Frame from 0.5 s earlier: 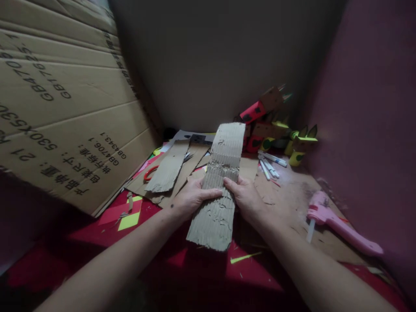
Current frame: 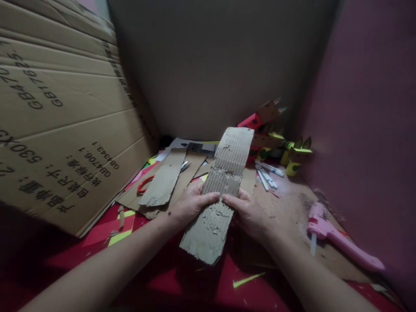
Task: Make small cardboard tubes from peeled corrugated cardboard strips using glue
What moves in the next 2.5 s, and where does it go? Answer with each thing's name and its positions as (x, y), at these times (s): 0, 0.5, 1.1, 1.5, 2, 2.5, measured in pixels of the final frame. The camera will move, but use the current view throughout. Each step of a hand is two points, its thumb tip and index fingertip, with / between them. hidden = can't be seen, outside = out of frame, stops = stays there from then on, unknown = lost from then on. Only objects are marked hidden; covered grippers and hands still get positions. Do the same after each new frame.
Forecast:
peeled cardboard strip with printed arrow symbols: (221, 191) (226, 201) (225, 202) (227, 197) (230, 198) (227, 204)
plain peeled cardboard strip: (164, 178) (164, 178) (164, 178) (164, 178) (165, 178) (180, 169)
right hand: (223, 195)/(217, 190) (232, 190)/(230, 177) (225, 192)/(227, 176) (223, 193)/(224, 183) (225, 194)/(226, 185) (226, 197)/(225, 186)

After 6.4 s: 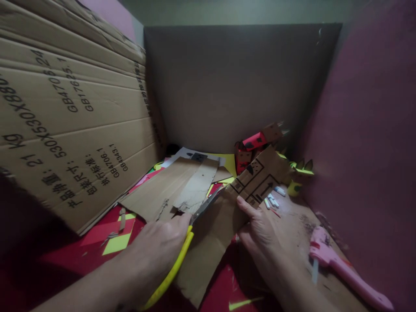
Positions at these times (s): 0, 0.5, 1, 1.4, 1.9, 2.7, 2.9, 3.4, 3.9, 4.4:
peeled cardboard strip with printed arrow symbols: (228, 217) (228, 216) (228, 220) (227, 222) (223, 231) (225, 222) (229, 218) (240, 202) (245, 188) (226, 198)
scissors with red and yellow handles: (190, 227) (193, 226) (193, 230) (193, 231) (166, 190) (152, 193) stops
left hand: (180, 245)/(190, 231) (185, 246)/(191, 237) (190, 249)/(195, 238) (188, 248)/(189, 242) (175, 195)/(167, 194) (228, 222)/(228, 221) (219, 234)/(226, 223) (218, 244)/(224, 234) (205, 208)/(208, 213) (185, 175)/(192, 170)
right hand: (238, 197)/(239, 187) (239, 198)/(241, 187) (236, 201)/(238, 194) (235, 202)/(235, 197) (237, 197)/(234, 196) (244, 190)/(241, 188) (259, 186)/(256, 183) (244, 192)/(241, 187) (263, 180)/(268, 175) (260, 190)/(250, 194)

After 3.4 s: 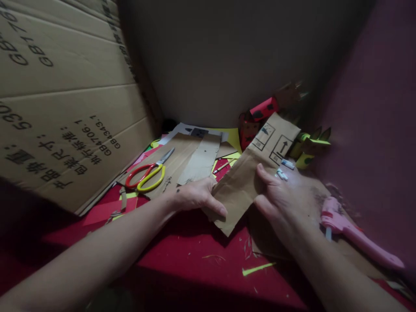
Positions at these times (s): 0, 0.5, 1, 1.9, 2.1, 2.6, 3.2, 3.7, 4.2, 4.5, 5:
peeled cardboard strip with printed arrow symbols: (250, 175) (257, 159) (236, 171) (210, 165) (213, 170) (217, 169) (220, 169) (218, 172) (220, 170) stops
left hand: (228, 217)/(233, 208) (212, 183)/(214, 188) (186, 149)/(193, 143) unknown
right hand: (254, 164)/(251, 159) (279, 150)/(286, 144) (282, 159)/(267, 164) (224, 201)/(222, 201) (222, 192)/(222, 200) (227, 184)/(233, 183) (230, 191)/(235, 175) (226, 195)/(223, 172) (230, 189)/(228, 176) (229, 189)/(228, 181) (232, 184)/(235, 179)

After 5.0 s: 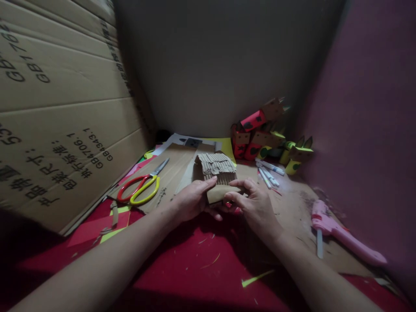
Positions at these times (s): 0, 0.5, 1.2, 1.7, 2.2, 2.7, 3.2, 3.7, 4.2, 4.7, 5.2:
peeled cardboard strip with printed arrow symbols: (218, 178) (217, 181) (224, 178) (220, 178) (219, 180) (211, 182) (212, 188) (218, 177) (224, 180) (225, 184) (228, 184)
left hand: (218, 179)/(232, 195) (220, 188)/(229, 198) (217, 195)/(227, 187) (221, 188)/(226, 180) (218, 182)/(219, 178) (215, 186)/(214, 185) (215, 188)/(215, 185) (217, 183)/(219, 185) (222, 187)/(214, 165) (214, 191)/(218, 193) (220, 187)/(215, 190)
right hand: (228, 192)/(230, 187) (227, 194)/(230, 186) (233, 188)/(237, 183) (234, 185)/(232, 185) (243, 193)/(230, 174) (231, 204)/(213, 200) (216, 231)/(198, 227) (234, 200)/(218, 192) (234, 191)/(227, 189) (244, 194)/(235, 196) (240, 191)/(244, 194)

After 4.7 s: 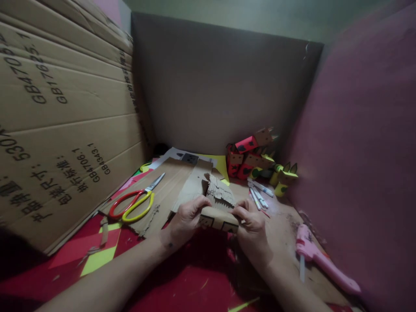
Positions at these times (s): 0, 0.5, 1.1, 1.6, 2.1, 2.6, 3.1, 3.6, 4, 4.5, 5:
peeled cardboard strip with printed arrow symbols: (218, 206) (221, 206) (221, 209) (218, 206) (221, 209) (222, 208) (219, 204) (220, 206) (223, 206) (220, 210) (227, 208)
left hand: (207, 213)/(211, 214) (213, 209)/(209, 211) (212, 212)/(208, 210) (210, 210)/(205, 208) (210, 211)/(205, 211) (212, 214)/(215, 204) (213, 216)/(211, 208) (215, 216)/(211, 205) (214, 215)/(213, 215) (212, 220)/(208, 215) (218, 205)/(217, 190)
right hand: (235, 217)/(227, 219) (232, 214)/(235, 217) (230, 216)/(235, 219) (233, 213)/(235, 216) (235, 214)/(244, 214) (235, 213)/(232, 205) (226, 213)/(232, 211) (229, 214)/(230, 208) (229, 217)/(228, 213) (225, 225)/(220, 213) (226, 217)/(218, 210)

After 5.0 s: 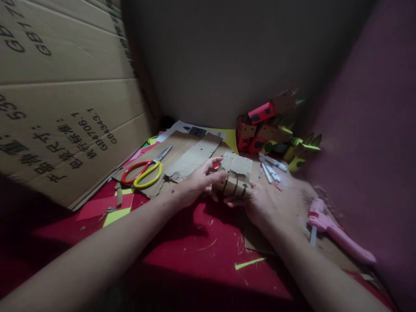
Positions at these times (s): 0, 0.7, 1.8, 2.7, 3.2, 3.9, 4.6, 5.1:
left hand: (227, 173)/(225, 161) (232, 182)/(233, 173) (244, 215)/(245, 182) (231, 203)/(248, 194) (230, 203)/(243, 194) (228, 188)/(235, 176) (228, 192)/(229, 186) (217, 177)/(218, 173)
right hand: (234, 186)/(226, 180) (226, 191)/(222, 182) (229, 195)/(225, 182) (231, 192)/(232, 185) (231, 193)/(230, 184) (232, 185)/(229, 176) (231, 186)/(228, 176) (230, 191)/(227, 179)

